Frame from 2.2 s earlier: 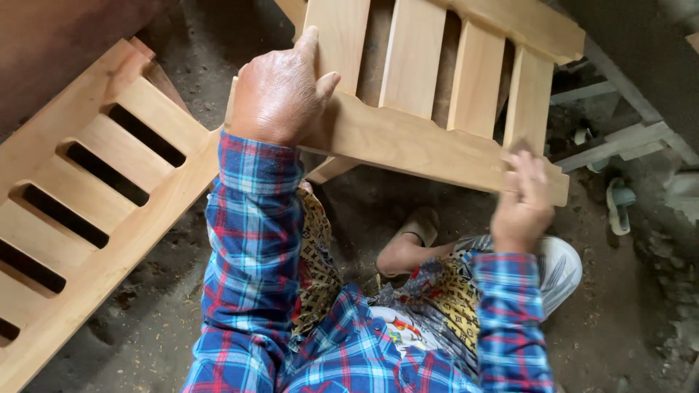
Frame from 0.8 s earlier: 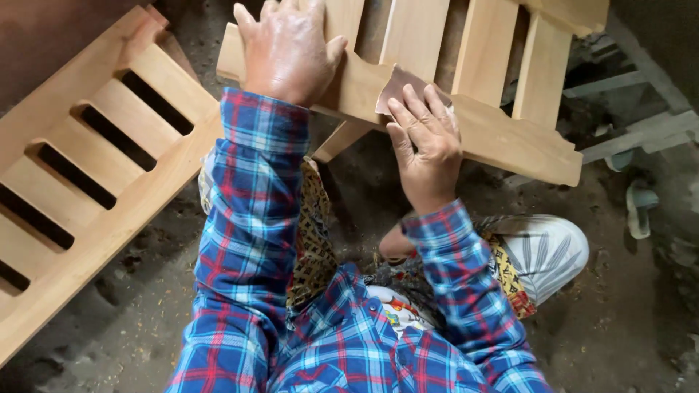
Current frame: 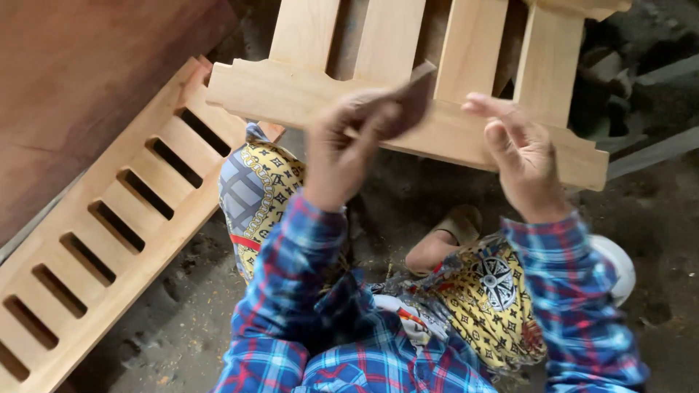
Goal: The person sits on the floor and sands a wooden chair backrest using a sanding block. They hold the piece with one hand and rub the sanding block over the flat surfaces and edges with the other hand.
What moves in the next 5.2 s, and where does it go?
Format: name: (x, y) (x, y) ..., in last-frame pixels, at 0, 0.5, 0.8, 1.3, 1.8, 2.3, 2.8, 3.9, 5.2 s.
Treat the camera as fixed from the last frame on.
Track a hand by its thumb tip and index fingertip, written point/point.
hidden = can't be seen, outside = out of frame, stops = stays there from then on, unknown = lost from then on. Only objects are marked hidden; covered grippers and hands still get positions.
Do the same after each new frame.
short wooden chair backrest with four slats: (431, 38) (450, 44) (448, 45) (448, 50) (444, 54) (447, 61) (442, 68) (446, 72) (433, 66)
folded pinkish sandpaper block: (402, 104) (448, 137) (424, 130) (466, 154) (295, 94) (272, 82) (468, 153) (286, 88) (281, 65)
left hand: (392, 105)/(392, 94) (468, 157)/(475, 127) (407, 151)/(440, 130) (482, 189)/(488, 155) (307, 126)/(312, 77) (271, 102)/(284, 69) (479, 193)/(479, 154) (310, 101)/(297, 76) (303, 84)/(288, 64)
right hand: (488, 127)/(466, 98) (489, 166)/(501, 108) (493, 171)/(503, 107) (496, 149)/(504, 106) (493, 174)/(503, 109) (488, 173)/(505, 107) (501, 157)/(504, 107) (488, 175)/(507, 109) (491, 191)/(525, 133)

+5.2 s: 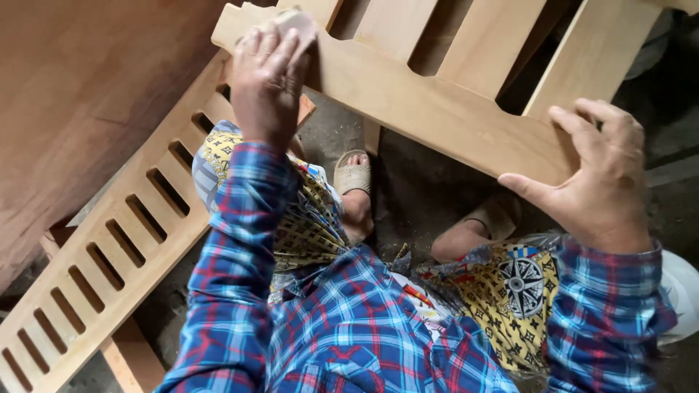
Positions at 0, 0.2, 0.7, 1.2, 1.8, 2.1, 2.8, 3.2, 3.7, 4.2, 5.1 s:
short wooden chair backrest with four slats: (439, 31) (422, 41) (468, 36) (495, 24) (477, 12) (451, 15) (434, 58) (443, 54) (443, 54) (450, 43) (436, 16)
folded pinkish sandpaper block: (284, 35) (271, 47) (375, 110) (374, 132) (374, 124) (395, 139) (357, 101) (423, 154) (419, 149) (365, 85) (306, 45)
left hand: (306, 55)/(294, 34) (297, 67)/(281, 43) (376, 146)/(380, 117) (365, 174)/(376, 146) (388, 157)/(393, 136) (409, 161)/(418, 136) (358, 125)/(372, 99) (444, 195)/(445, 160) (433, 181)/(439, 154) (381, 110)/(379, 96) (321, 74)/(322, 51)
right hand: (506, 179)/(556, 112) (559, 152)/(573, 152) (457, 233)/(487, 228) (697, 181)/outside (531, 197)/(544, 184) (486, 196)/(489, 174) (461, 206)/(472, 181) (465, 206)/(477, 181) (466, 207)/(480, 182) (447, 203)/(462, 176) (340, 203)/(341, 195)

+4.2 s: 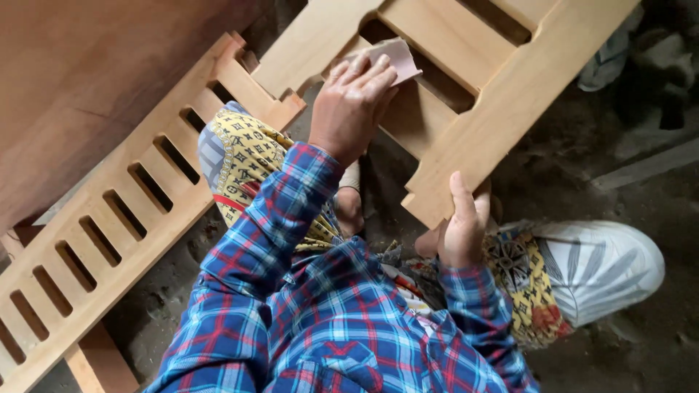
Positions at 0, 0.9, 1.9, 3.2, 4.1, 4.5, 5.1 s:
short wooden chair backrest with four slats: (464, 27) outside (447, 0) outside outside outside outside
folded pinkish sandpaper block: (382, 66) (330, 23) (317, 4) (218, 38) (226, 30) outside (403, 55)
left hand: (397, 89)/(394, 77) (342, 52)/(345, 30) (329, 33)/(336, 17) (223, 61)/(217, 42) (201, 42)/(216, 41) outside/(212, 11) (435, 82)/(438, 58)
right hand: (460, 177)/(470, 156) (364, 172)/(362, 167) (489, 120)/(513, 16) (444, 124)/(506, 24) (618, 8)/(636, 63) (626, 7)/(639, 72) (600, 26)/(621, 76)

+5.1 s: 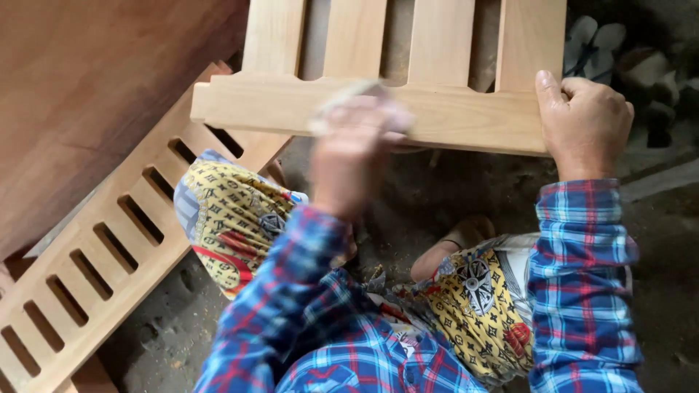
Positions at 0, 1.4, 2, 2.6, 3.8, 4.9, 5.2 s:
short wooden chair backrest with four slats: (398, 38) (395, 39) (406, 43) (410, 42) (382, 15) stops
folded pinkish sandpaper block: (363, 114) (199, 93) (534, 136) (530, 122) (548, 65) (362, 108) (580, 37)
left hand: (394, 135)/(394, 116) (226, 99)/(222, 81) (559, 172)/(560, 161) (307, 90)/(294, 42) (318, 130)/(301, 105) (308, 129)/(291, 100) (308, 129)/(291, 99)
right hand: (545, 75)/(568, 120) (571, 89)/(575, 79) (642, 88)/(639, 69) (521, 119)/(539, 91) (526, 63)/(531, 59) (351, 130)/(350, 114) (571, 31)/(578, 18)

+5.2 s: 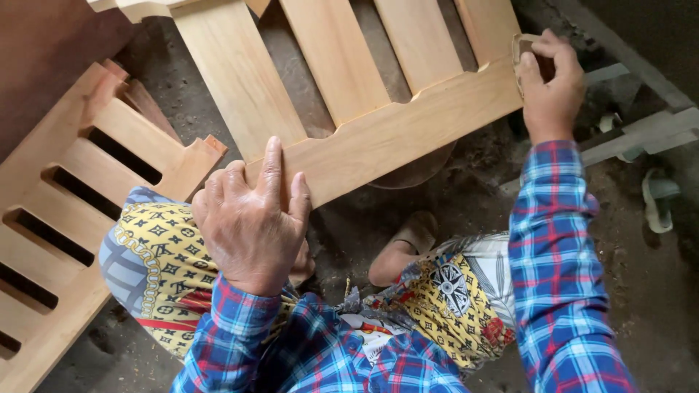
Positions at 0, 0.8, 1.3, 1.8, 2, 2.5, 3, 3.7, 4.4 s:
short wooden chair backrest with four slats: (380, 49) (375, 63) (374, 63) (375, 78) (378, 81) (373, 84) (366, 78) (379, 81) (376, 63)
folded pinkish sandpaper block: (535, 63) (501, 81) (470, 91) (350, 156) (397, 135) (357, 148) (406, 108) (349, 177) (318, 168)
left hand: (296, 172)/(275, 140) (289, 173)/(269, 141) (288, 174)/(268, 140) (278, 175)/(259, 145) (288, 177)/(266, 146) (276, 175)/(257, 145) (285, 180)/(261, 148) (316, 187)/(297, 126) (363, 197)/(366, 162)
right hand: (529, 58)/(535, 47) (492, 87)/(492, 74) (471, 96)/(456, 90) (334, 183)/(332, 158) (382, 147)/(380, 141) (342, 180)/(344, 149) (385, 124)/(391, 96) (413, 118)/(404, 89) (455, 95)/(455, 68)

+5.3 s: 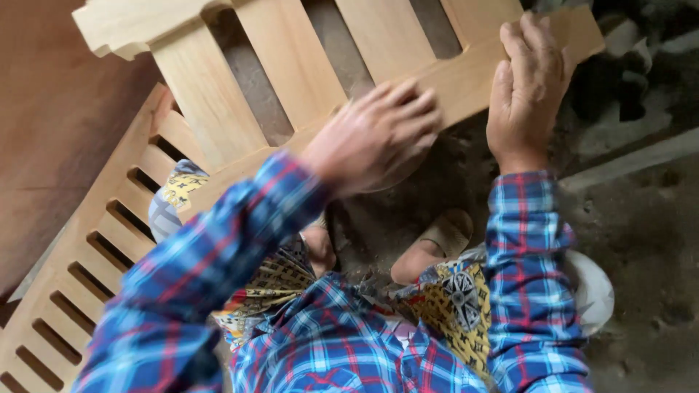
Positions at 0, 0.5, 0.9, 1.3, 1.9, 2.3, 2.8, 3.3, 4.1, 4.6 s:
short wooden chair backrest with four slats: (336, 49) (341, 52) (344, 55) (347, 58) (344, 49) (342, 47) (346, 51) (348, 54) (355, 75) hidden
folded pinkish sandpaper block: (382, 115) (273, 166) (378, 112) (331, 130) (443, 71) (318, 162) (408, 103) (273, 174) (222, 208) (346, 134)
left hand: (431, 144)/(441, 119) (320, 187)/(330, 165) (423, 155)/(429, 123) (382, 170)/(389, 140) (498, 107)/(502, 79) (366, 194)/(378, 161) (459, 139)/(468, 102) (313, 199)/(326, 174) (278, 225)/(278, 196) (413, 135)/(400, 132)

